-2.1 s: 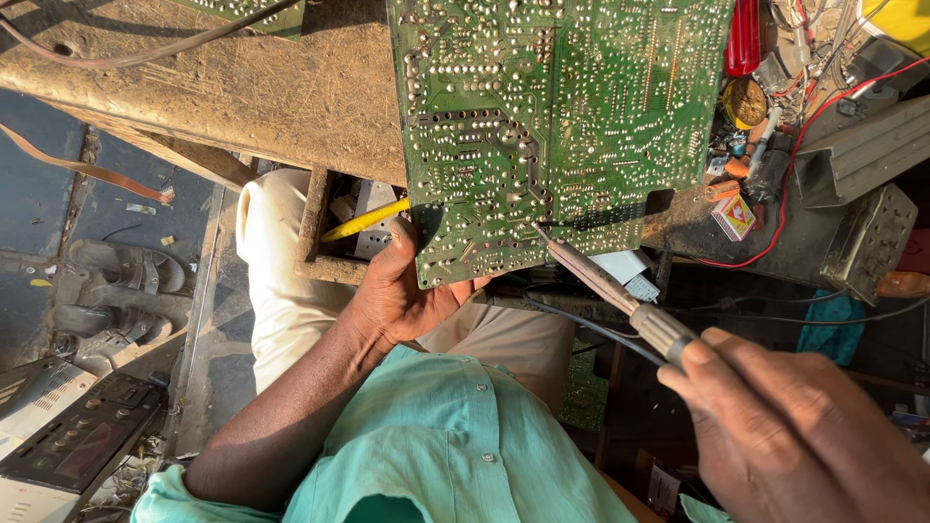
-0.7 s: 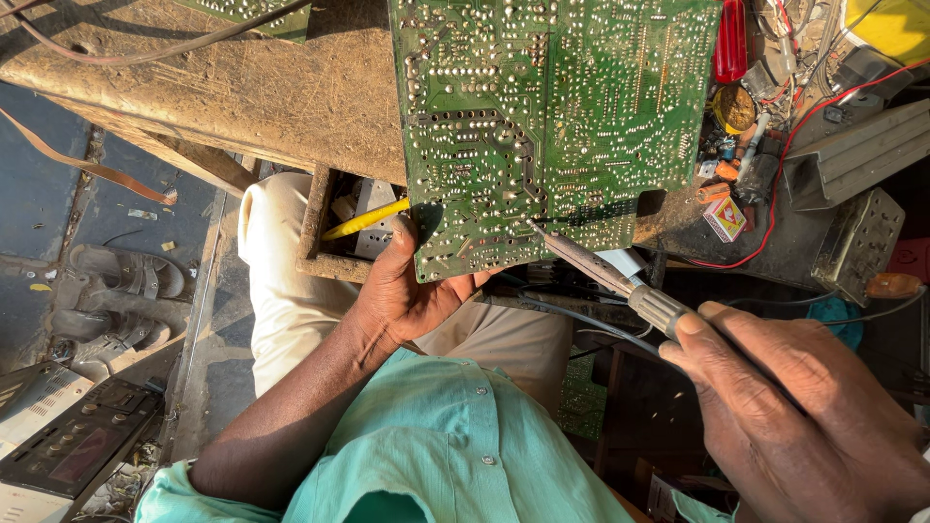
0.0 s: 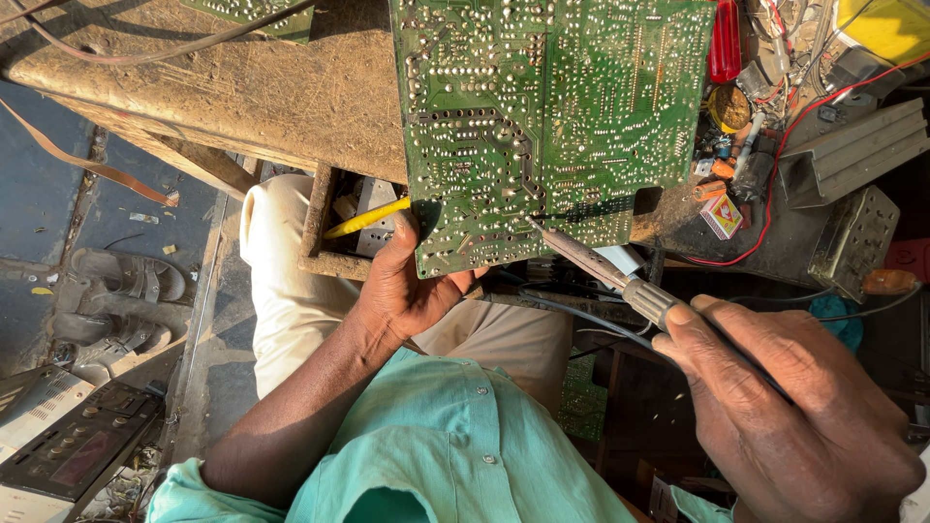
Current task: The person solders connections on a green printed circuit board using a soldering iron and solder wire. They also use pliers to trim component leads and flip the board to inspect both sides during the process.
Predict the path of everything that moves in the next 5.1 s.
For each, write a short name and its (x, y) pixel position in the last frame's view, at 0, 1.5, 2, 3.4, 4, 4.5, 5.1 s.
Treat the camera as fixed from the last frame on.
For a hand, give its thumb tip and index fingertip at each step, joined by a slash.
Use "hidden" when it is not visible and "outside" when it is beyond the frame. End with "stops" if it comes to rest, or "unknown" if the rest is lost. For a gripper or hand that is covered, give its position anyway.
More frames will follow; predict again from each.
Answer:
soldering iron: (648, 301) (669, 301) (677, 303) (627, 313) stops
left hand: (395, 219)/(458, 205) (400, 221)/(465, 204) (404, 224)/(469, 206) (395, 230)/(470, 200) (389, 224)/(454, 210) (392, 219)/(453, 191) (390, 221)/(450, 186)
right hand: (671, 367)/(678, 334) (695, 327)/(722, 308) (702, 326)/(729, 318) (636, 360)/(657, 353) (626, 338)/(656, 320) (628, 348)/(660, 327) (637, 354)/(658, 331)

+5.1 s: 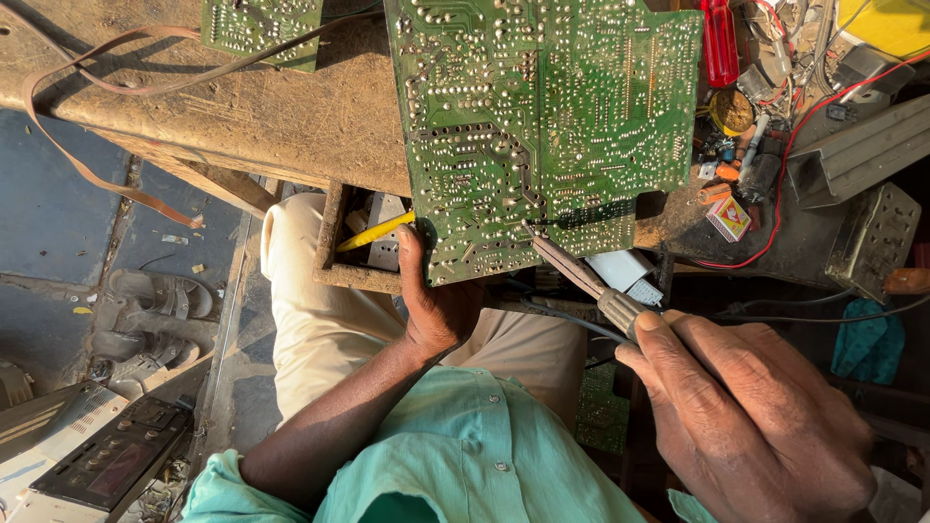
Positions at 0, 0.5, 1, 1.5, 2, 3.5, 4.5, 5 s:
soldering iron: (619, 309) (621, 312) (641, 307) (680, 304) (678, 284) (675, 265) (664, 269) (657, 279)
left hand: (399, 233)/(457, 198) (403, 226)/(459, 197) (411, 226)/(458, 203) (413, 226)/(460, 197) (414, 224)/(456, 199) (408, 227)/(471, 216) (408, 220)/(469, 207) (408, 227)/(466, 208)
right hand: (636, 355)/(652, 330) (623, 356)/(648, 330) (675, 337)/(680, 314) (718, 325)/(740, 300) (717, 291)/(725, 277) (711, 271)/(708, 258) (694, 276)/(694, 257) (688, 285)/(686, 267)

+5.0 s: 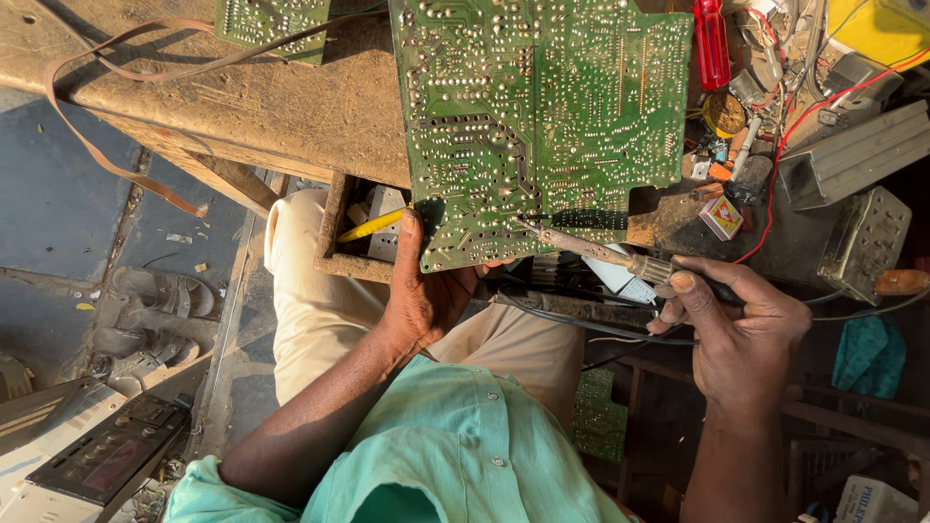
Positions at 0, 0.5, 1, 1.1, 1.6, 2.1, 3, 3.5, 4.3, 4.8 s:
soldering iron: (651, 270) (651, 271) (656, 261) (656, 257) (666, 228) (660, 249) (656, 264) (687, 281) (650, 292) (624, 292)
left hand: (407, 216)/(465, 200) (406, 216)/(451, 199) (411, 215)/(450, 206) (410, 218)/(446, 206) (413, 215)/(455, 204) (411, 213)/(456, 207) (403, 205)/(463, 195) (403, 195)/(470, 192) (403, 204)/(475, 214) (403, 209)/(473, 215)
right hand: (682, 276)/(680, 259) (680, 274)/(677, 261) (685, 265)/(688, 249) (690, 262)/(690, 246) (701, 226)/(700, 215) (694, 246)/(692, 236) (691, 268)/(693, 251) (723, 292)/(723, 284) (682, 324)/(694, 292) (637, 344)/(650, 316)

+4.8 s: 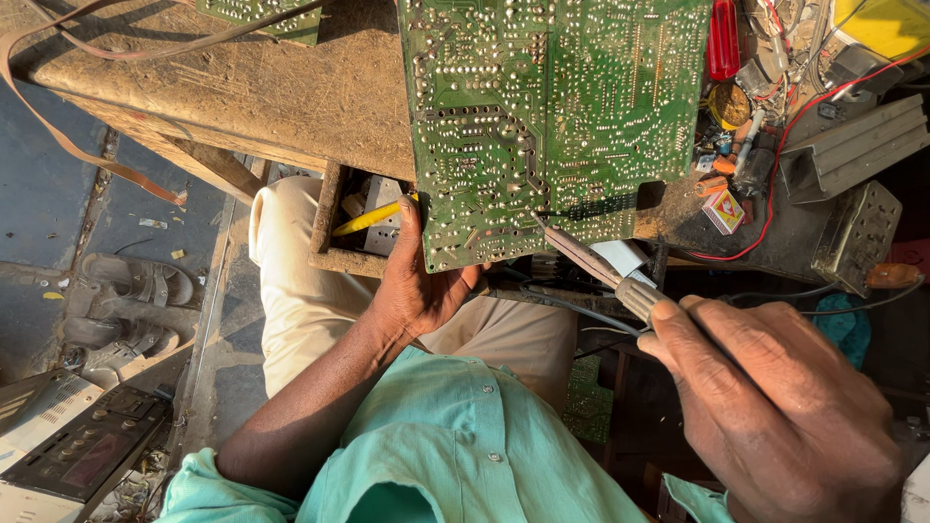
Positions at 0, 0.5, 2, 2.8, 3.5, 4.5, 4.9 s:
soldering iron: (636, 298) (644, 294) (660, 302) (670, 293) (661, 282) (644, 288) (648, 289)
left hand: (398, 204)/(470, 210) (393, 203)/(468, 208) (426, 207)/(472, 207) (367, 233)/(469, 221) (499, 272)/(494, 239) (499, 273)/(498, 240) (502, 263)/(509, 260)
right hand: (649, 350)/(666, 324) (651, 336)/(669, 321) (670, 322)/(678, 297) (684, 310)/(701, 288) (699, 334)/(682, 280) (639, 346)/(657, 300) (641, 345)/(657, 297)

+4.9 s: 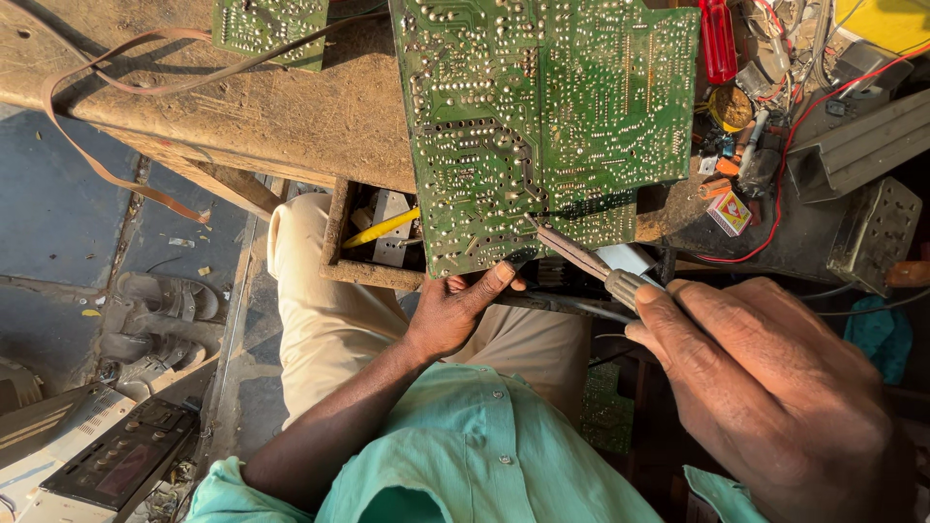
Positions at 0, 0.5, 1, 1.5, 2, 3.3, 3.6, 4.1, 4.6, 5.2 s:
large green circuit board: (542, 118) (535, 120) (544, 131) (544, 131) (544, 131) (544, 131) (544, 131) (569, 87) outside outside
soldering iron: (626, 288) (687, 274) (874, 284) (809, 217) (808, 227) stops
small black component with metal legs: hidden hidden (528, 312) (545, 310) (554, 319) hidden (651, 266) (654, 230) (639, 133) (761, 103)
left hand: (507, 270)/(515, 267) (499, 264)/(511, 254) (547, 332)/(555, 297) (584, 335)/(571, 275) (599, 369)/(584, 279) (486, 308)/(473, 303) (500, 305)/(463, 280) (483, 253)/(486, 224) (433, 121)/(415, 97) (516, 194)/(532, 156)
right hand: (639, 346)/(651, 298) (724, 292)/(743, 271) (894, 311)/(902, 300) (805, 246)/(831, 238) (564, 354)/(568, 324) (692, 290)/(734, 266) (643, 277)/(667, 264) (646, 240)/(661, 227) (636, 139)/(644, 115) (776, 113)/(769, 91)

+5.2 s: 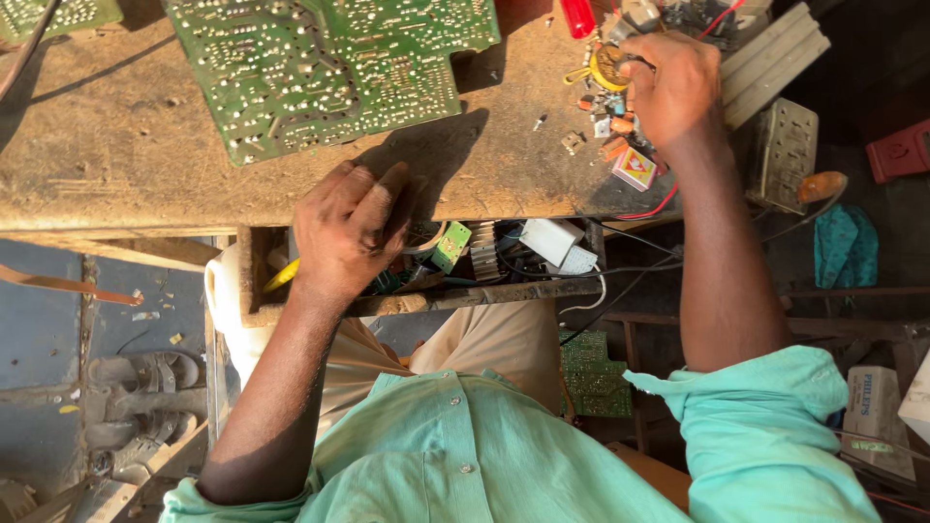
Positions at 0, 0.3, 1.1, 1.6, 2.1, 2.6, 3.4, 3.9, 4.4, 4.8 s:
soldering iron: (702, 168) (702, 168) (702, 168) (707, 167) (734, 200) (643, 241) (619, 237) (620, 238) (612, 238) (606, 241)
small black component with metal legs: (625, 61) (617, 59) (495, 193) (460, 150) (492, 150) (504, 144) stops
left hand: (404, 207)/(400, 169) (403, 208)/(401, 169) (495, 217)/(494, 176) (457, 166)/(466, 127) (490, 152)/(506, 131) (508, 144)/(514, 128) stops
right hand: (641, 68)/(628, 48) (625, 64)/(624, 46) (501, 209)/(512, 191) (699, 194)/(723, 190) (741, 225)/(748, 225) (670, 262)/(688, 249) (641, 254)/(658, 239) (642, 256)/(657, 241) (633, 259)/(651, 245) (624, 260)/(644, 248)

